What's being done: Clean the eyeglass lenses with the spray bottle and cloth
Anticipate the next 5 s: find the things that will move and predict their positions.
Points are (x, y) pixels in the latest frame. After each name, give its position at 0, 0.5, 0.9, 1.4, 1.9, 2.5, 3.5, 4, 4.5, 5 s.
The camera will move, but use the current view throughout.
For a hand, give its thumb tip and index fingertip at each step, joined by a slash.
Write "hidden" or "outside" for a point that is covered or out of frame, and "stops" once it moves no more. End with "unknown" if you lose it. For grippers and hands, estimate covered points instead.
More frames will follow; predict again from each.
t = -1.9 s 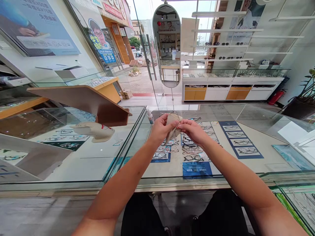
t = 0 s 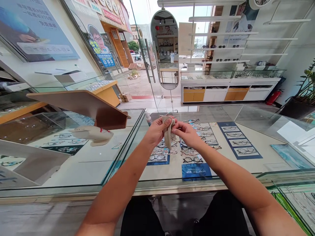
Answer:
thin round metal eyeglasses: (173, 124) (173, 123) (173, 123) (173, 124) (173, 123) (172, 127) (173, 123) (180, 121) (178, 118) (172, 123)
left hand: (172, 119)/(173, 119) (174, 122)/(174, 122) (176, 123)/(173, 122) (170, 120)/(173, 125) (173, 122)/(174, 122) (171, 117)/(169, 126) (163, 112)/(169, 121) (159, 109)/(166, 113) (160, 111)/(169, 110) (162, 112)/(170, 109)
right hand: (171, 130)/(175, 132) (173, 128)/(176, 130) (172, 130)/(173, 131) (175, 131)/(175, 130) (175, 128)/(176, 129) (171, 132)/(175, 134) (174, 127)/(177, 129) (183, 119)/(183, 121) (180, 120)/(182, 123) (175, 130)/(173, 132)

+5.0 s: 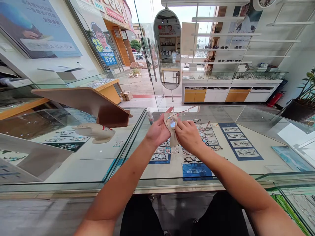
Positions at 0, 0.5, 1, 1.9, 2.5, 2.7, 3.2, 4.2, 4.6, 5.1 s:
beige cleaning cloth: (171, 128) (161, 121) (158, 111) (145, 77) (150, 81) stops
thin round metal eyeglasses: (174, 122) (179, 117) (181, 120) (182, 63) (189, 66) (190, 67) (189, 67) (185, 69) (183, 70) (186, 67)
left hand: (165, 111)/(173, 108) (166, 112)/(167, 112) (182, 126)/(175, 114) (176, 73)/(152, 52) (178, 79)/(163, 61) (180, 80)/(164, 63) (180, 79)/(163, 62) (179, 79)/(162, 60) (179, 80)/(162, 58) (179, 78)/(163, 63)
right hand: (177, 130)/(175, 132) (187, 117)/(188, 120) (186, 120)/(186, 125) (203, 77)/(214, 54) (207, 80)/(217, 61) (208, 81)/(216, 61) (206, 81)/(212, 66) (200, 82)/(203, 70) (198, 84)/(200, 72) (204, 79)/(207, 61)

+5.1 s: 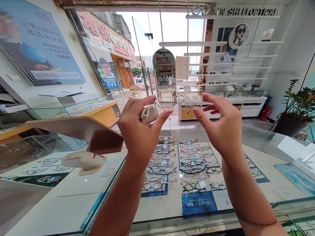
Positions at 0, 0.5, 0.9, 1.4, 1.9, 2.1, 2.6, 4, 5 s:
beige cleaning cloth: (149, 115) (148, 113) (149, 112) (151, 113) (151, 115) (152, 116) (149, 112) (152, 118) (157, 116)
left hand: (173, 110)/(159, 98) (172, 110)/(159, 100) (173, 110)/(161, 102) (175, 110)/(163, 105) (177, 110)/(159, 104) (176, 111)/(159, 104) (172, 108)/(158, 98) (172, 109)/(149, 95) (176, 108)/(158, 95)
right hand: (195, 109)/(197, 95) (197, 109)/(200, 92) (198, 110)/(202, 92) (200, 108)/(204, 92) (195, 110)/(197, 99) (194, 111)/(196, 100) (195, 109)/(199, 94) (205, 100)/(198, 98) (210, 100)/(203, 97)

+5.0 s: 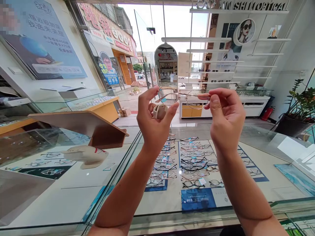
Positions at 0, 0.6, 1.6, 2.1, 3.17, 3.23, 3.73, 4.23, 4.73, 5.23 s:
beige cleaning cloth: (159, 111) (153, 115) (174, 136) (155, 127) (143, 114) (144, 114) (143, 113) (145, 116) (167, 128) (132, 166)
thin round metal eyeglasses: (181, 96) (180, 101) (183, 99) (187, 94) (187, 137) (187, 137) (187, 137) (186, 138) hidden hidden
thin eyeglasses with teal tag: hidden hidden hidden hidden hidden hidden hidden hidden (183, 131) (192, 142)
left hand: (178, 105)/(161, 90) (178, 106)/(155, 95) (181, 99)/(181, 108) (149, 89)/(153, 98) (138, 89)/(144, 96) (139, 89)/(144, 96) (139, 89)/(144, 95) (142, 90)/(146, 98) (176, 130)/(172, 135) (162, 176)/(163, 172)
right hand: (214, 97)/(207, 93) (211, 96)/(204, 95) (183, 110)/(181, 109) (189, 106)/(188, 107) (192, 136)/(190, 137) (192, 136)/(190, 137) (192, 137)/(191, 139) (193, 140)/(189, 139) (187, 131)/(184, 133) (192, 138)/(191, 139)

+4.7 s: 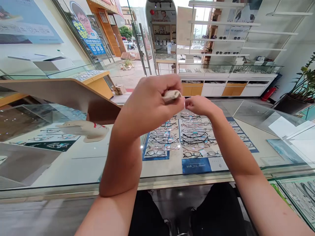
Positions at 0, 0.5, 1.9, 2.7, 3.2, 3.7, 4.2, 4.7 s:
beige cleaning cloth: (171, 96) (134, 138) (172, 122) (174, 122) (176, 121) (170, 118) (172, 119) (169, 115)
thin eyeglasses with teal tag: (185, 106) (194, 118) (182, 113) (185, 116) (185, 116) (186, 114) (185, 109) (187, 105)
left hand: (182, 100)/(178, 104) (164, 148)/(164, 144) (184, 113)/(178, 116) unknown
right hand: (189, 106)/(186, 109) (195, 113)/(193, 115) (186, 116)/(188, 119) (188, 114)/(189, 116) (190, 115)/(192, 116) (193, 117)/(195, 118) (187, 113)/(193, 106) (191, 117)/(190, 105)

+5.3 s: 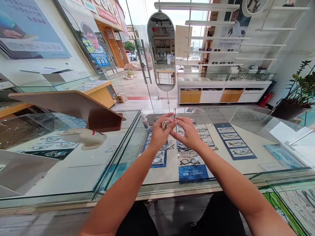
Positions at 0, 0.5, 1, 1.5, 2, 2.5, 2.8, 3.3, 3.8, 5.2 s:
beige cleaning cloth: (166, 125) (157, 133) (152, 132) (147, 132) (156, 132) (160, 136) (160, 138) (160, 125) hidden hidden
thin eyeglasses with teal tag: (175, 118) (186, 112) (189, 111) (189, 110) (190, 110) (190, 110) (188, 111) (175, 128) (181, 117) (184, 115)
small white spray bottle: (145, 121) (141, 118) (138, 117) (135, 115) (151, 112) (156, 118) (156, 121) (163, 123) (166, 125) (140, 121)
left hand: (177, 121)/(173, 124) (161, 113)/(150, 109) unknown
right hand: (171, 132)/(170, 121) (177, 123)/(175, 121) (182, 119)/(179, 120) (182, 119)/(179, 120) (183, 119)/(180, 120) (183, 117)/(180, 120) (180, 119)/(179, 123) (175, 128)/(172, 134) (181, 118)/(177, 122) (186, 116)/(182, 118)

